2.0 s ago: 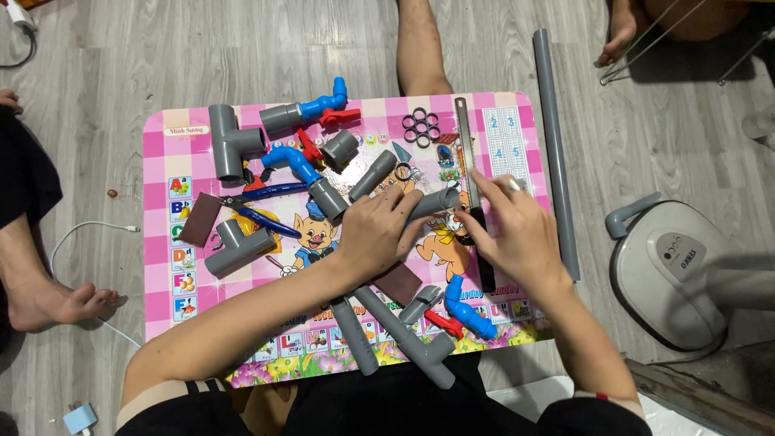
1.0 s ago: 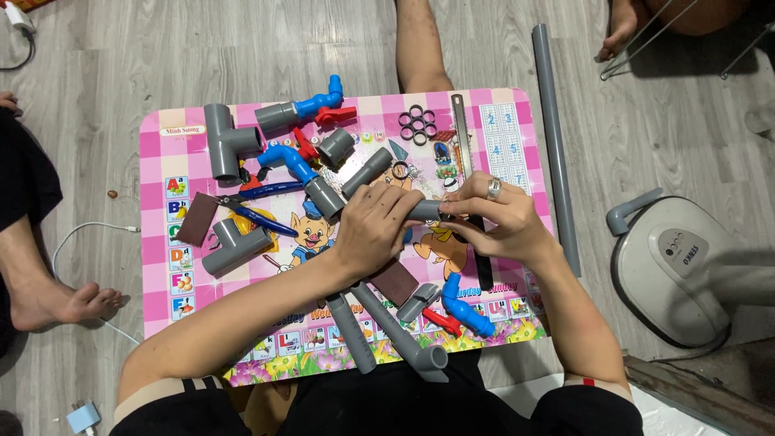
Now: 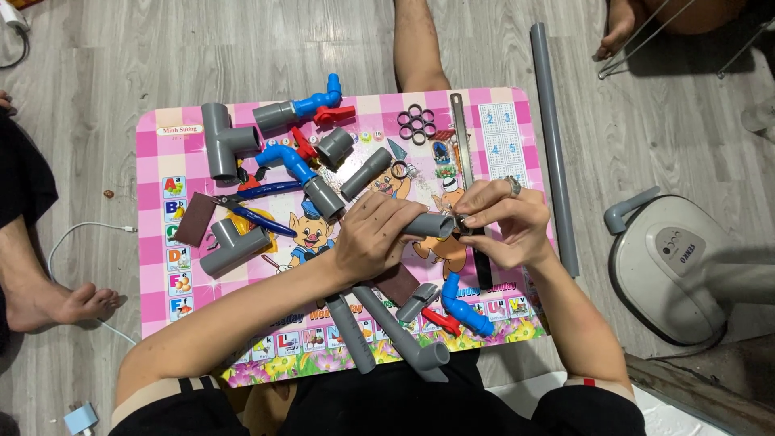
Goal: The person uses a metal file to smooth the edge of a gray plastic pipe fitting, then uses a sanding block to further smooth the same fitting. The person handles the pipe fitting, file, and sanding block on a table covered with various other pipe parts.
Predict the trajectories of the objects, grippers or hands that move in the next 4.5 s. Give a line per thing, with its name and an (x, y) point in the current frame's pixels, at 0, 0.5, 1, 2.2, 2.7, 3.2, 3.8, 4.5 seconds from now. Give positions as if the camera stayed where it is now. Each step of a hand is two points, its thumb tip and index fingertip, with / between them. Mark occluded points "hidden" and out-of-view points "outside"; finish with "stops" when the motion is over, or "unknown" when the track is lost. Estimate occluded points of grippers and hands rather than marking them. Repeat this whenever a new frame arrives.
gray pipe with blue fitting: (421, 224) (413, 199) (410, 204) (410, 203) (415, 203) (418, 207) (415, 207) (386, 168)
thin gray pipe ring: (460, 224) (453, 191) (447, 191) (460, 197) (464, 176) (440, 186) (432, 190) (432, 190)
maroon sanding block: (396, 283) (396, 283) (396, 283) (396, 283) (396, 283) (396, 283) (396, 283) (377, 277)
left hand: (424, 235)/(426, 205) (414, 208)/(420, 174) (416, 215)/(422, 186) (417, 210)/(422, 182) (419, 211)/(425, 184) (420, 216)/(427, 191) (420, 217)/(424, 189) (393, 175)/(396, 148)
right hand: (459, 239)/(468, 225) (472, 200)/(470, 182) (443, 209)/(451, 190) (440, 207)/(448, 202) (457, 183)/(462, 182) (441, 192)/(440, 188) (457, 175)/(452, 168) (385, 282)/(395, 250)

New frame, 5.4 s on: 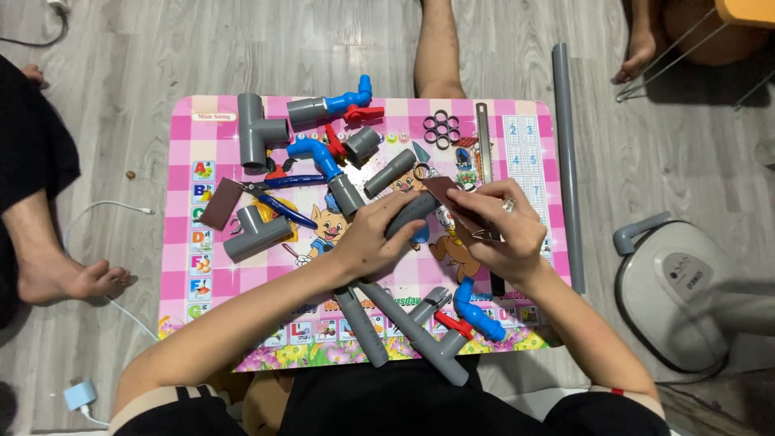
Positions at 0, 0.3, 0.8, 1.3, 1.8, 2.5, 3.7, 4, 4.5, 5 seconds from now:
maroon sanding block: (457, 206) (458, 210) (455, 219) (457, 220) (461, 207) (449, 225) (468, 202) (467, 198) (474, 191) (477, 190)
left hand: (421, 221)/(424, 194) (418, 221)/(426, 197) (421, 221)/(432, 197) stops
right hand: (456, 203)/(452, 196) (440, 240)/(435, 207) (447, 265)/(450, 217) (442, 258)/(452, 213) (439, 235)/(460, 193) (429, 258)/(443, 221) (448, 231)/(466, 190) (445, 220)/(464, 187) (449, 212)/(469, 183) (458, 219)/(477, 185)

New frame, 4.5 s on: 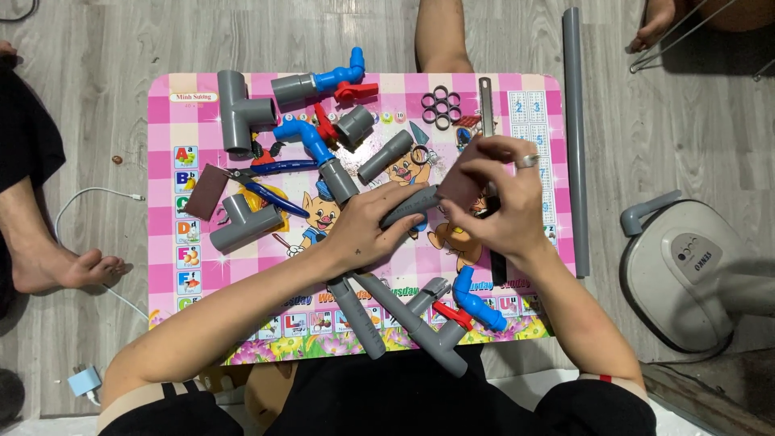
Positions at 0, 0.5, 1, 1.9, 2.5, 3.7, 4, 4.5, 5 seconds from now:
gray pipe with blue fitting: (408, 207) (412, 204) (410, 205) (406, 213) (404, 209) (400, 216) (403, 214) (398, 217) (395, 216)
maroon sanding block: (466, 176) (468, 175) (457, 199) (449, 195) (450, 205) (447, 196) (464, 183) (438, 214) (427, 225)
left hand: (419, 214)/(430, 183) (418, 212)/(427, 184) (412, 211)/(426, 184) (409, 221)/(424, 190) (401, 213)/(418, 184) (401, 220)/(417, 194) (401, 219)/(416, 194) (410, 225)/(411, 197) (407, 224)/(408, 196)
right hand: (440, 199)/(462, 166) (450, 206)/(470, 169) (437, 244)/(457, 200) (431, 235)/(444, 193) (429, 257)/(444, 205) (428, 228)/(439, 198) (444, 211)/(460, 183) (416, 258)/(423, 197) (416, 270)/(426, 223)

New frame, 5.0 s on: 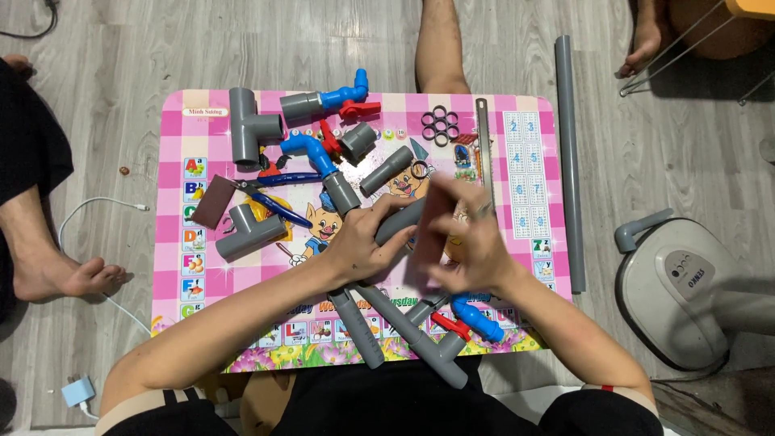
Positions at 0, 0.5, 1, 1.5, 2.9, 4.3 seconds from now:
maroon sanding block: (430, 230) (437, 209) (445, 198) (446, 194) (430, 225) (428, 237)
right hand: (419, 273)/(429, 228) (418, 248)/(429, 210) (425, 226)/(439, 195) (425, 224)/(441, 189) (420, 250)/(425, 208) (422, 280)/(414, 232)

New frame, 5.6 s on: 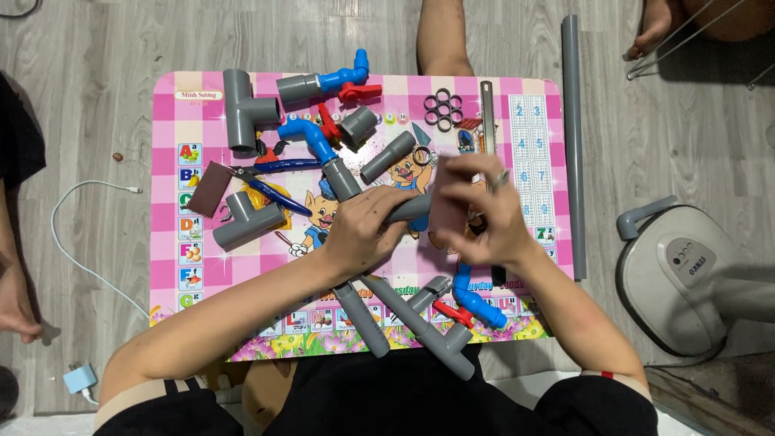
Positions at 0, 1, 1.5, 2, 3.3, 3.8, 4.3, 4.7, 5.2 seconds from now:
maroon sanding block: (449, 200) (458, 196) (445, 218) (450, 220) (449, 215) (453, 194) (468, 185) (443, 214) (438, 230)
right hand: (433, 235)/(438, 189) (439, 231)/(456, 182) (432, 257)/(435, 205) (434, 266)/(437, 208) (439, 258)/(447, 205) (436, 232)/(452, 189) (451, 213)/(471, 179) (424, 251)/(445, 212) (424, 266)/(439, 224)

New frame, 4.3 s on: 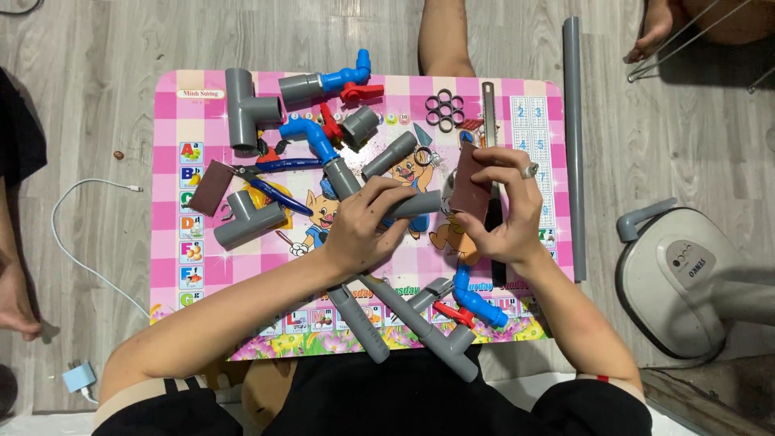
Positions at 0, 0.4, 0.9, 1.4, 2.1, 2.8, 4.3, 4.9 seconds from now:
maroon sanding block: (470, 184) (444, 213) (439, 229) (449, 200) (454, 198) (454, 199) (453, 196) (448, 204)
right hand: (452, 212)/(473, 178) (425, 250)/(446, 211) (425, 266)/(440, 223) (427, 237)/(454, 195) (429, 239)/(457, 192) (428, 240)/(454, 192) (428, 237)/(454, 188) (428, 244)/(450, 194)

